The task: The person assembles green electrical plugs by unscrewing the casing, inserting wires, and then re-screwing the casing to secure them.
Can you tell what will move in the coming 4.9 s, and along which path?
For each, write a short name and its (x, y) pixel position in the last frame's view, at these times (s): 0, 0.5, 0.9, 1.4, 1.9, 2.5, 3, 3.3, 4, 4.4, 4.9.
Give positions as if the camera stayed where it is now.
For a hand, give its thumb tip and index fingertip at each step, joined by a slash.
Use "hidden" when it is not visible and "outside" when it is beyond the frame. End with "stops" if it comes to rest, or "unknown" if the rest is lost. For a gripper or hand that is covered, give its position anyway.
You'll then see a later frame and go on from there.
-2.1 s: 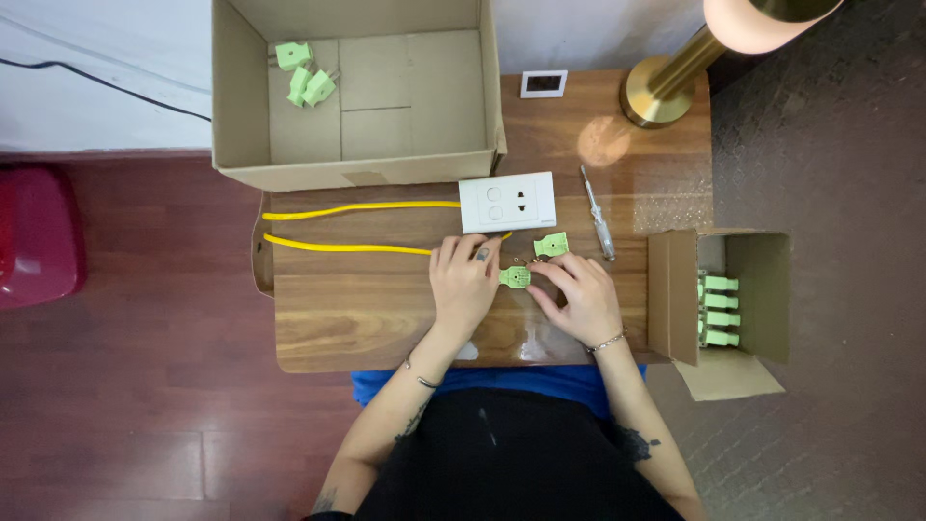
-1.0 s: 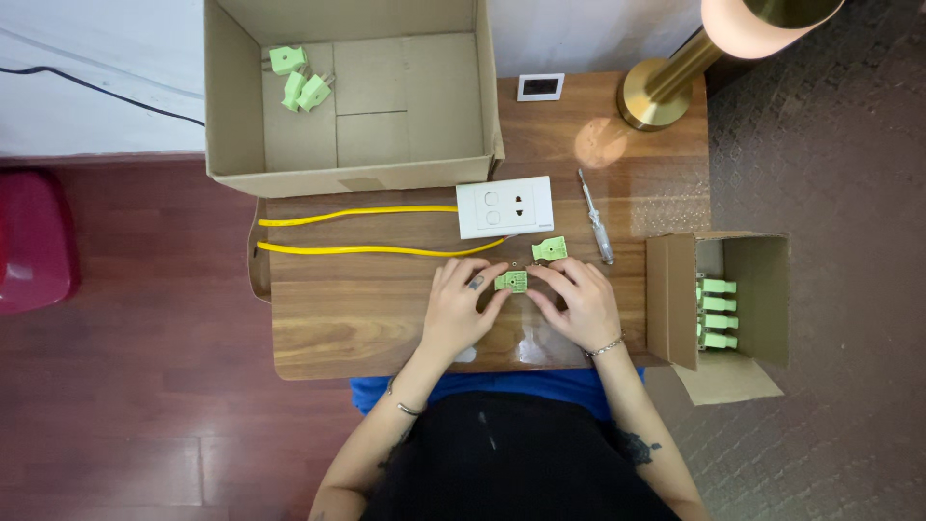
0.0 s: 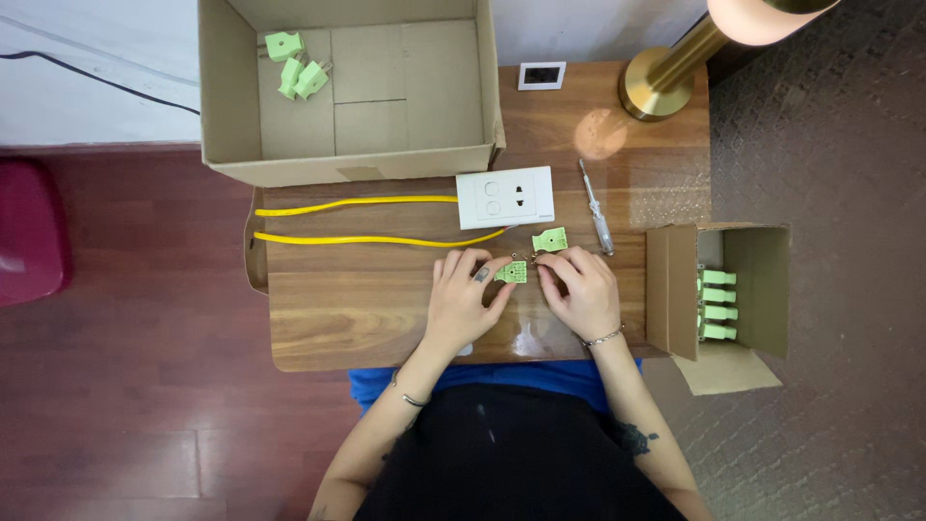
right hand: (542, 267)/(539, 263) (539, 270)/(540, 267) (544, 273)/(543, 269) (547, 276)/(546, 274) (533, 277)/(533, 274) (537, 272)/(537, 268) (553, 260)/(552, 258) (551, 264)/(550, 265) (537, 265)/(537, 266) (539, 264)/(534, 260) (557, 251)/(548, 233)

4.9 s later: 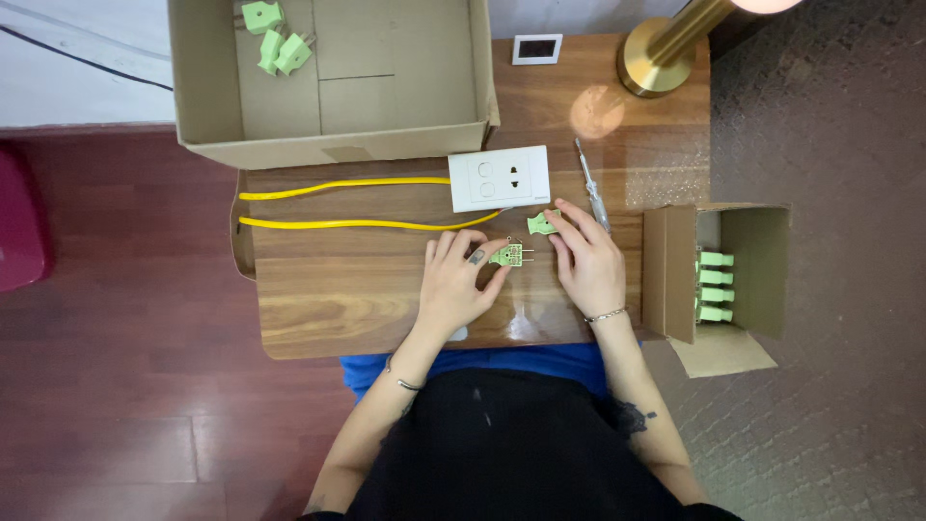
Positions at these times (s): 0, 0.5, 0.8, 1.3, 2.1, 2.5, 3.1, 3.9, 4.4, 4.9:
green plug cover: (543, 223) (544, 229) (551, 228) (551, 232) (551, 234) (530, 247) (508, 256) stops
left hand: (506, 270)/(507, 246) (506, 270)/(507, 246) (506, 270)/(507, 244) (505, 271)/(506, 245) (503, 272)/(507, 242) (501, 272)/(504, 236) (498, 274)/(504, 236) (502, 267)/(498, 256) (502, 271)/(503, 258) (485, 258)/(501, 249)
right hand: (553, 234)/(544, 214) (549, 243)/(550, 221) (555, 239)/(553, 217) (551, 241)/(553, 216) (551, 250)/(561, 224) (529, 262)/(534, 235) (513, 269)/(513, 245) (515, 268)/(513, 251) (519, 270)/(520, 261) (515, 269)/(520, 247)

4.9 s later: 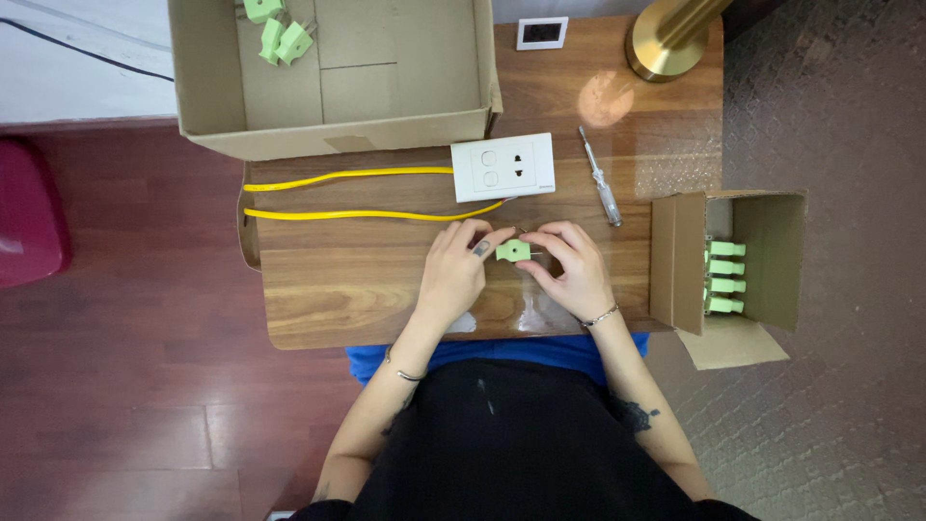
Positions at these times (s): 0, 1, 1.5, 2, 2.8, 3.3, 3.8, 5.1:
green plug body: (514, 252) (513, 250) (512, 250) (520, 248) (518, 249) (517, 253) (511, 233) (506, 226)
left hand: (488, 248)/(505, 239) (483, 243)/(482, 240) (482, 244)/(482, 241) (510, 253)/(509, 251) (507, 260)/(511, 249) (498, 259)/(510, 254) (509, 249)/(506, 231) (505, 241)/(501, 227)
right hand: (519, 259)/(524, 237) (520, 259)/(522, 237) (519, 259)/(521, 237) (521, 258)/(521, 236) (520, 257)/(521, 235) (519, 264)/(522, 241) (541, 236)/(537, 225) (522, 234)/(524, 233)

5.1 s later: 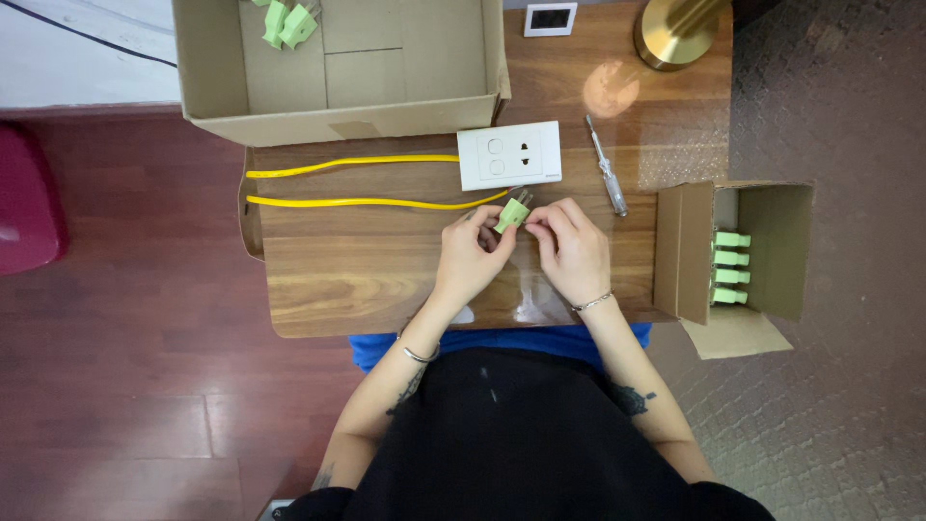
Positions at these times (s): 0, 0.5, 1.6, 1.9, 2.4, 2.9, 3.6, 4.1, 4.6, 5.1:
clear tester screwdriver: (605, 168) (605, 168) (609, 180) (599, 224) (555, 250) (555, 253) (551, 244) stops
right hand: (529, 224)/(530, 223) (516, 221)/(524, 220) (615, 196)/(626, 194) (613, 237)/(618, 231) (569, 266)/(568, 260) (567, 267)/(563, 261) (567, 259)/(566, 248) (560, 255)/(571, 242) (572, 251)/(583, 222) (567, 244)/(568, 237)

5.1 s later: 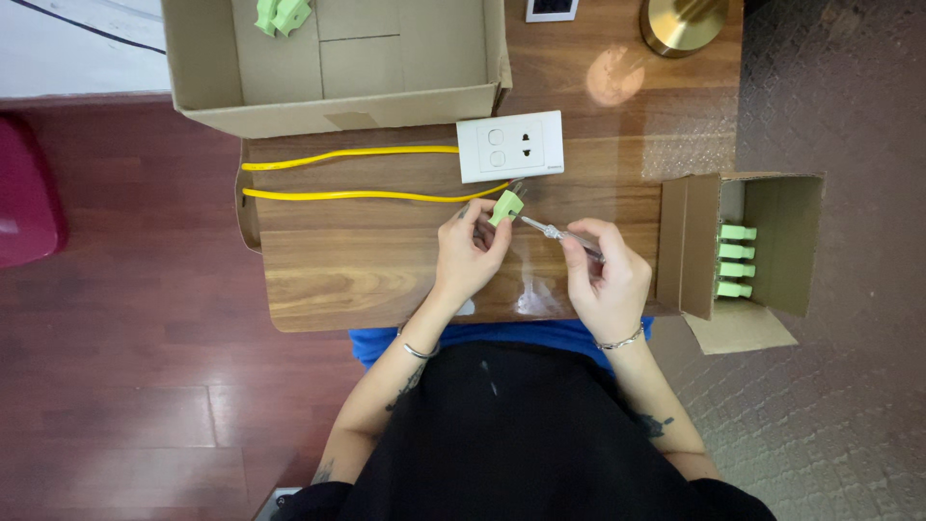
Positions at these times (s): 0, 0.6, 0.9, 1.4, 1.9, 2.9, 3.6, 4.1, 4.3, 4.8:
right hand: (569, 239)/(571, 232) (574, 236)/(573, 226) (573, 246)/(577, 240) (569, 241)/(576, 246) (570, 245)/(574, 238) (552, 262)/(556, 254) (556, 259)/(559, 250) (553, 247)/(569, 250) (557, 242)/(578, 252) (566, 246)/(568, 241)

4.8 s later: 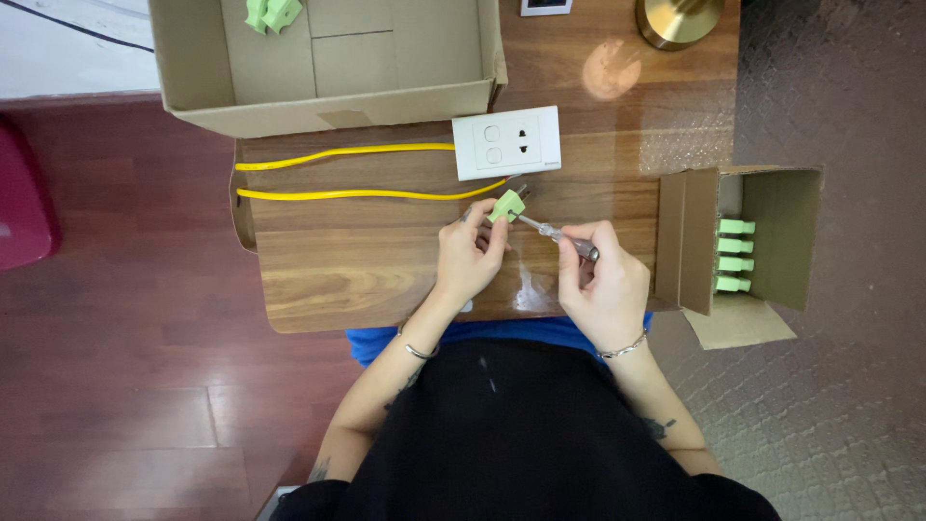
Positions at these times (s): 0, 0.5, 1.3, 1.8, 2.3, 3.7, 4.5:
green plug body: (506, 207) (503, 207) (504, 202) (499, 208) (553, 221) hidden (742, 211)
clear tester screwdriver: (551, 233) (542, 236) (590, 215) (601, 165) (596, 165) stops
left hand: (501, 221)/(502, 208) (496, 220)/(499, 206) (497, 216)/(501, 199) (494, 221)/(495, 203) (560, 232)/(553, 213) (760, 211)/(762, 219) (265, 16)/outside
right hand: (563, 243)/(566, 238) (548, 242)/(561, 245) (612, 221)/(612, 221) (605, 181)/(618, 181) (598, 183)/(610, 173) (613, 181)/(627, 161) (610, 184)/(608, 171)

